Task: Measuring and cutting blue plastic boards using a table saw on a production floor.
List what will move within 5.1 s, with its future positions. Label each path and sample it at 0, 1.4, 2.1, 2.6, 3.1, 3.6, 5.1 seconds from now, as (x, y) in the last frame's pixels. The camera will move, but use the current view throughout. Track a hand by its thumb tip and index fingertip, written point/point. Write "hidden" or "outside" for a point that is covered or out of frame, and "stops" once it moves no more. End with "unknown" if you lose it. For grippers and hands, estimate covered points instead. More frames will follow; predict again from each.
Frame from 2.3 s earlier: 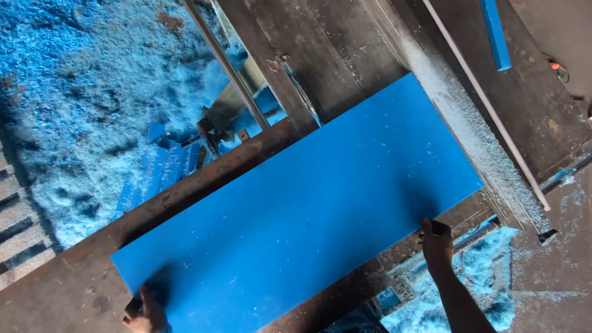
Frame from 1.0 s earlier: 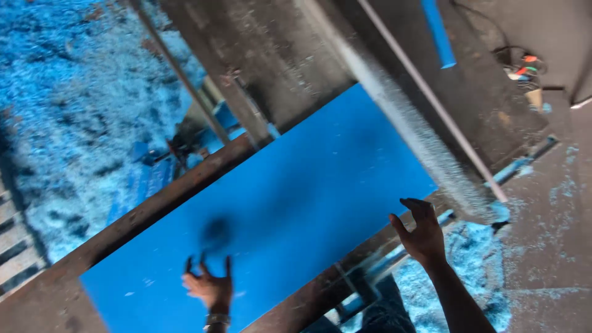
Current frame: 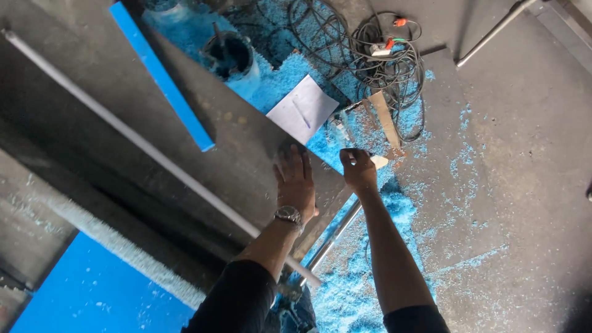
large blue plastic board: (88, 296) (88, 296) (88, 296) (88, 296) (88, 296) (114, 302) (106, 299)
left hand: (317, 213)/(301, 153) (320, 201)/(306, 141) (310, 187)/(302, 142) (265, 260)/(253, 229) outside outside outside
right hand: (342, 151)/(345, 151) (324, 121)/(318, 137) (339, 126)/(334, 130) (312, 206)/(313, 198) (177, 317)/(148, 290) (192, 292)/(153, 268) (182, 295)/(143, 268)

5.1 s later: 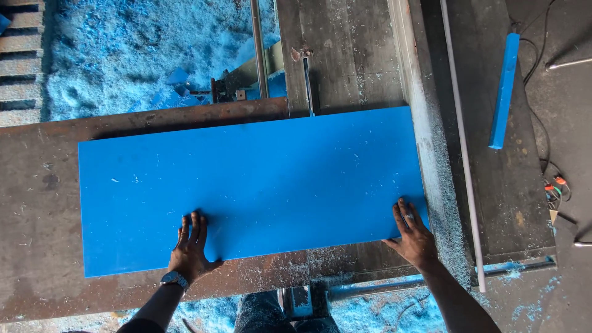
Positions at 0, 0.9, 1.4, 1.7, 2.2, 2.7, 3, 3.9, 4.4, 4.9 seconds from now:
large blue plastic board: (250, 191) (249, 181) (250, 176) (245, 170) (244, 156) (246, 139) (248, 134) (244, 111) (244, 104) (193, 90)
rusty metal sliding saw table: (69, 217) (68, 205) (68, 200) (68, 196) (65, 180) (67, 165) (67, 160) (68, 139) (66, 133) (66, 117)
left hand: (223, 262)/(202, 215) (222, 250)/(202, 204) (222, 244)/(202, 198) (222, 238)/(202, 191) (220, 221)/(201, 174) (219, 202)/(199, 156) (219, 196)/(199, 149) (219, 171)/(198, 127) (217, 165)/(195, 119) (215, 147)/(192, 102)
right hand: (383, 241)/(394, 204) (380, 233)/(393, 196) (382, 227)/(394, 190) (381, 217)/(395, 182) (380, 201)/(394, 166) (378, 184)/(391, 148) (377, 177)/(390, 142) (374, 150)/(386, 115) (373, 142)/(385, 107) (368, 123)/(380, 88)

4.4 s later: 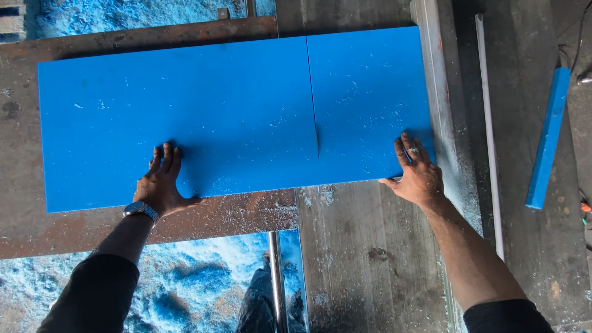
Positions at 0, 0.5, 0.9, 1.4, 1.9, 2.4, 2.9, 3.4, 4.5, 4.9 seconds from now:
large blue plastic board: (236, 118) (176, 101) (172, 72) (168, 68) (165, 92) (167, 151) (184, 218) (195, 257) (193, 276) (238, 274)
small blue plastic block: hidden (366, 82) (364, 52) (367, 3) (377, 33) stops
rusty metal sliding saw table: (35, 148) (35, 123) (34, 94) (36, 83) (26, 111) (15, 178) (15, 258) (7, 320) (85, 246) (85, 246)
left hand: (200, 203)/(174, 150) (197, 182)/(171, 128) (195, 154)/(167, 102) (191, 145)/(161, 94) (191, 167)/(159, 124) (191, 222)/(158, 184) (203, 285)/(171, 251) outside/(175, 306) (92, 258)/(66, 264) (131, 262)/(106, 255)
right hand: (382, 181)/(400, 142) (378, 158)/(395, 117) (377, 128)/(393, 84) (403, 68)/(408, 54) (402, 247)/(415, 228) (326, 277)/(337, 261) (305, 285)/(322, 272) (313, 328)/(332, 322) outside outside

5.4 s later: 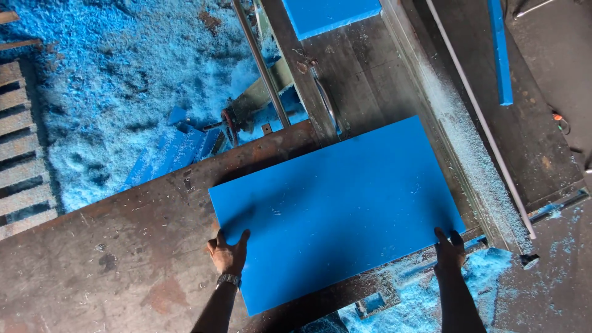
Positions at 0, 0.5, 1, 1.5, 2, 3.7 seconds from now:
large blue plastic board: (337, 213) (345, 205) (353, 201) (359, 200) (373, 185) (373, 185)
small blue plastic block: (331, 13) (331, 13) (331, 13) (331, 13) (331, 13) (273, 15)
left hand: (247, 234)/(221, 230) (264, 229)/(234, 223) (274, 225)/(248, 216) (268, 219)/(247, 210) (269, 119)/(262, 115) (245, 48)/(244, 47)
right hand: (438, 232)/(449, 227) (446, 214)/(456, 212) (454, 208)/(463, 204) (433, 203)/(454, 203) (408, 155)/(426, 140) (415, 175)/(431, 161)

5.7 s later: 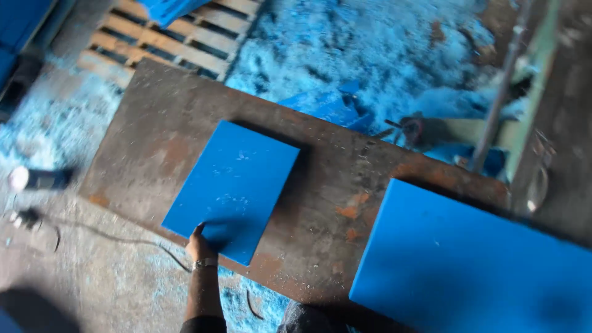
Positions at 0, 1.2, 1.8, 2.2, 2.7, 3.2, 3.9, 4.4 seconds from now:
large blue plastic board: (481, 268) (432, 268) (438, 276) (434, 276) (434, 272) (435, 265) (437, 253) (441, 241)
small blue plastic block: (233, 190) (387, 327) stops
rusty metal sliding saw table: (291, 203) (291, 203) (291, 203) (280, 216) (279, 211) (279, 204) (281, 193) (282, 183)
left hand: (201, 224)/(207, 224) (369, 296)/(354, 271) outside/(404, 316) outside/(402, 311) outside/(400, 304) outside/(405, 296) (401, 324)/(407, 284) (407, 309)/(411, 270)
right hand: (506, 316)/(521, 320) outside outside outside outside outside outside outside

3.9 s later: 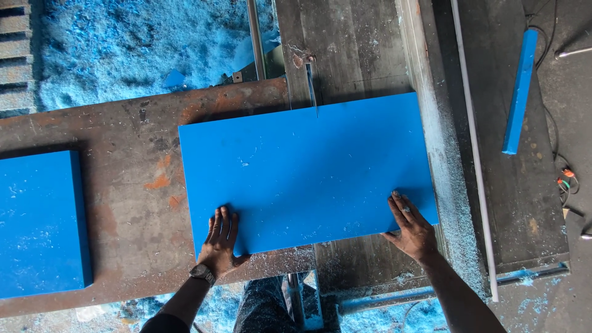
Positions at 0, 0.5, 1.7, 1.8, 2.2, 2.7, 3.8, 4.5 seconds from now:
large blue plastic board: (307, 176) (304, 162) (298, 121) (297, 117) (294, 106) (290, 91) (229, 62) (204, 62)
small blue plastic block: hidden hidden hidden hidden hidden hidden (343, 31) outside
rusty metal sliding saw table: (128, 196) (124, 186) (117, 148) (117, 145) (116, 135) (116, 122) (108, 91) (101, 89)
left hand: (251, 254)/(233, 213) (250, 237)/(230, 198) (242, 197)/(223, 154) (241, 195)/(223, 150) (240, 184)/(221, 141) (238, 170)/(219, 127) (230, 131)/(209, 88) (206, 123)/(180, 82)
right hand: (381, 234)/(391, 199) (378, 218)/(388, 183) (372, 173)/(381, 136) (371, 169)/(380, 133) (368, 158)/(378, 122) (363, 143)/(372, 106) (352, 101)/(359, 61) (348, 27)/outside

